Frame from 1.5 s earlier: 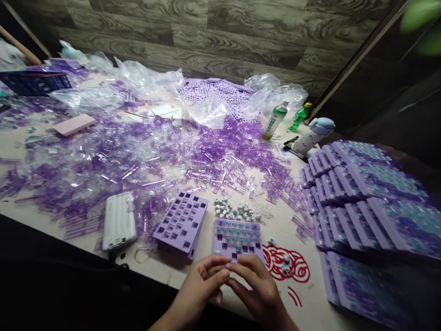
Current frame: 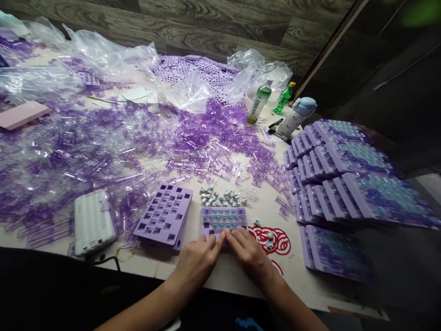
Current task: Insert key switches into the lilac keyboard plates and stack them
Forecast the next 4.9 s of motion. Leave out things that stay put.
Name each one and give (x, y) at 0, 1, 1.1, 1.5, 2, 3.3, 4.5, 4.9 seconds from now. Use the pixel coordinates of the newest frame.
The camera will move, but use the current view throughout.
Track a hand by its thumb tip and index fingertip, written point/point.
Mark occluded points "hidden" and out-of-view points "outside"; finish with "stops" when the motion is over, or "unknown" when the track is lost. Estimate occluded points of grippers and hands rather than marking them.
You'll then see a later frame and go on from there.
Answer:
left hand: (209, 247)/(223, 233) (213, 245)/(225, 233) (213, 245)/(224, 234) (215, 243)/(223, 230) (211, 246)/(225, 233) (232, 262)/(231, 253) (231, 235)/(232, 233) (231, 235)/(231, 234)
right hand: (232, 242)/(223, 234) (232, 240)/(222, 234) (229, 240)/(222, 236) (253, 228)/(246, 221) (253, 232)/(248, 226) (236, 237)/(231, 234) (251, 242)/(249, 234) (253, 241)/(250, 232)

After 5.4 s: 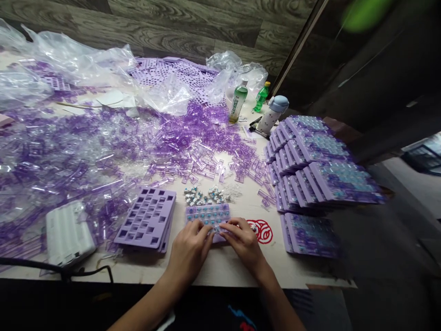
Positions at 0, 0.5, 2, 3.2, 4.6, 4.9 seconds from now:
right hand: (225, 232)/(220, 225) (222, 233)/(218, 227) (230, 228)/(228, 222) (231, 228)/(229, 223) (221, 234)/(214, 229) (219, 236)/(214, 231)

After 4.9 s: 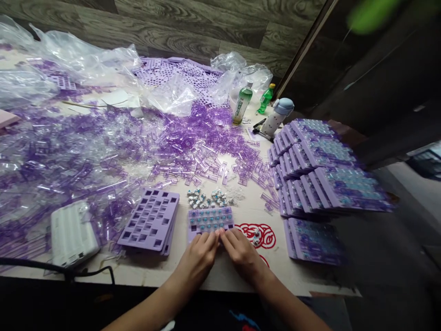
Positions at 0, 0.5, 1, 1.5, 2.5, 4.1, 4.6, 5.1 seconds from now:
blue-stem key switch: hidden hidden hidden (258, 234) (230, 250) hidden hidden hidden
left hand: (213, 246)/(221, 235) (214, 247)/(223, 234) (215, 242)/(219, 231) (216, 243)/(221, 233) (228, 249)/(219, 262) unknown
right hand: (223, 240)/(218, 234) (223, 241)/(217, 235) (240, 229)/(235, 226) (256, 238)/(254, 227) (232, 255)/(230, 245) unknown

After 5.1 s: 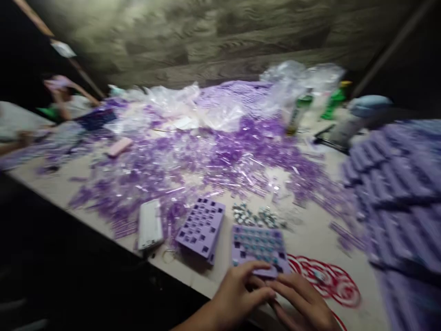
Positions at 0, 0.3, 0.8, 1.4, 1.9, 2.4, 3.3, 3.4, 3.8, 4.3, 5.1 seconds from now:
blue-stem key switch: hidden hidden hidden hidden hidden hidden hidden hidden (291, 228) (285, 263) (287, 270)
left hand: (286, 299)/(278, 271) (264, 274)/(266, 256) (276, 280)/(286, 264) (277, 280)/(281, 255) (276, 282)/(283, 257) (278, 284)/(287, 267) (261, 265)/(266, 254) (260, 262)/(264, 250) (261, 264)/(268, 250) (277, 263)/(281, 256) (269, 273)/(284, 266)

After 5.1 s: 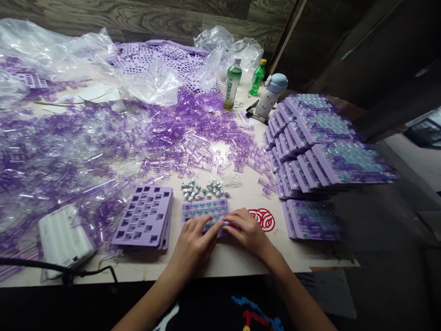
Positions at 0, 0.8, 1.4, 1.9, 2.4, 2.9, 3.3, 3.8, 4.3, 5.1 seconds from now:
blue-stem key switch: hidden hidden (246, 227) (246, 227) (246, 227) (246, 227) (246, 227) (246, 227) (246, 227) (232, 216)
left hand: (212, 233)/(222, 222) (213, 239)/(222, 224) (218, 246)/(218, 224) (191, 244)/(192, 228) (190, 252)/(200, 245) (187, 253)/(193, 246) (184, 249)/(185, 240) (182, 249)/(183, 240) (183, 248)/(187, 239) (181, 250)/(187, 238)
right hand: (225, 225)/(222, 221) (221, 222)/(222, 229) (288, 264)/(288, 254) (250, 237)/(253, 252) (242, 211)/(240, 207) (224, 178)/(218, 175) (214, 182)/(211, 179) (249, 172)/(259, 160) (246, 230)/(242, 223) (237, 204)/(236, 201)

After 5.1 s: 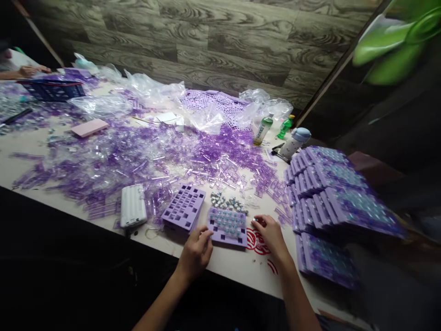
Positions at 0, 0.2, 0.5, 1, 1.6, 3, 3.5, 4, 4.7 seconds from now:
blue-stem key switch: (253, 223) (253, 221) (258, 219) (250, 217) (241, 206) (247, 213) hidden hidden hidden
left hand: (208, 239)/(215, 231) (198, 233)/(197, 218) (211, 247)/(219, 239) (214, 235)/(215, 223) (212, 240)/(213, 222) (215, 240)/(217, 225) stops
right hand: (255, 221)/(254, 220) (254, 221)/(255, 220) (256, 225)/(257, 224) (248, 234)/(247, 232) (245, 229)/(241, 222) (250, 228)/(246, 227) (254, 231)/(252, 226) (257, 222)/(254, 218) (247, 191)/(245, 191)

